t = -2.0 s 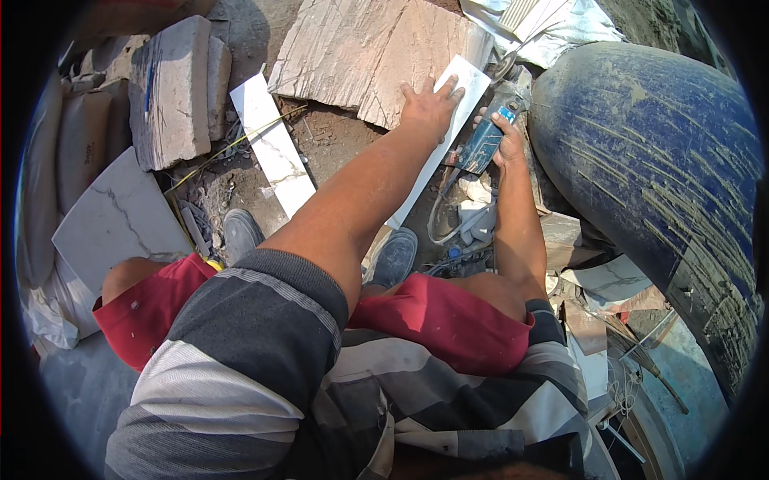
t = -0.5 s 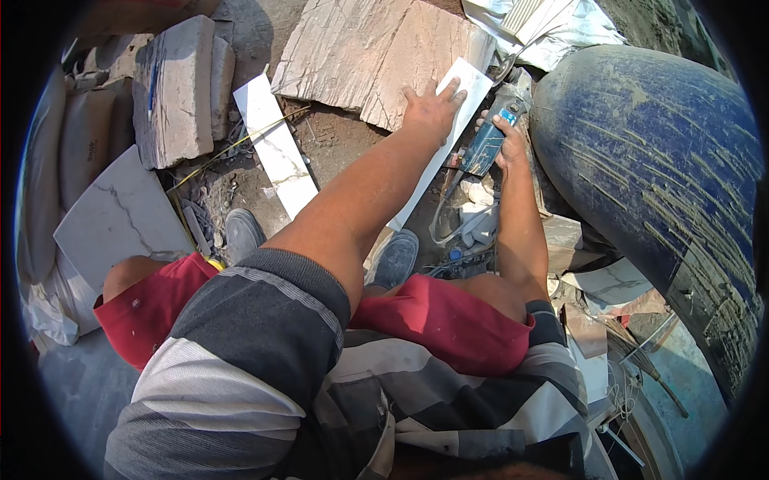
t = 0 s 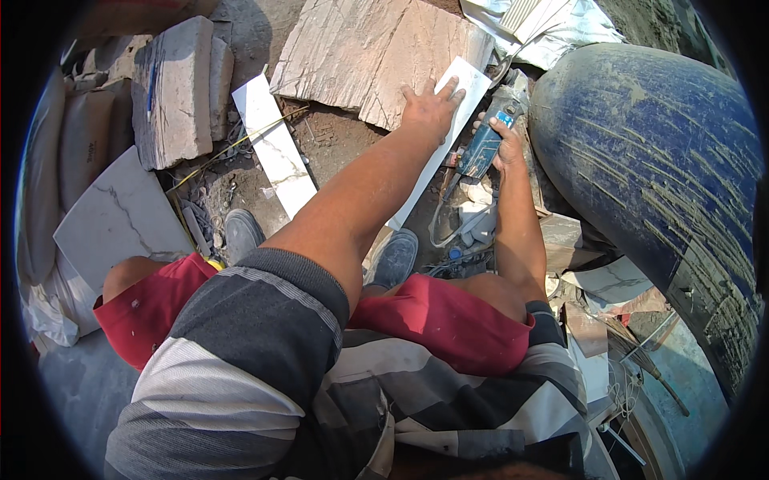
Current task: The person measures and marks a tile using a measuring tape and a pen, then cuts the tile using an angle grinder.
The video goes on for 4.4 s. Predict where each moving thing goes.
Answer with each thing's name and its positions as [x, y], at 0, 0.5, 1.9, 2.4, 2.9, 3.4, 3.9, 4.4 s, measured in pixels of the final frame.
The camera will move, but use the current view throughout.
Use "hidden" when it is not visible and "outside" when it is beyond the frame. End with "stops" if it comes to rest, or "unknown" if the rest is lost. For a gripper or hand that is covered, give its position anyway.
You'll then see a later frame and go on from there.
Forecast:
blue angle grinder: [494, 128] [493, 129] [494, 125] [497, 120] [510, 146] [508, 161] [491, 179] [470, 181]

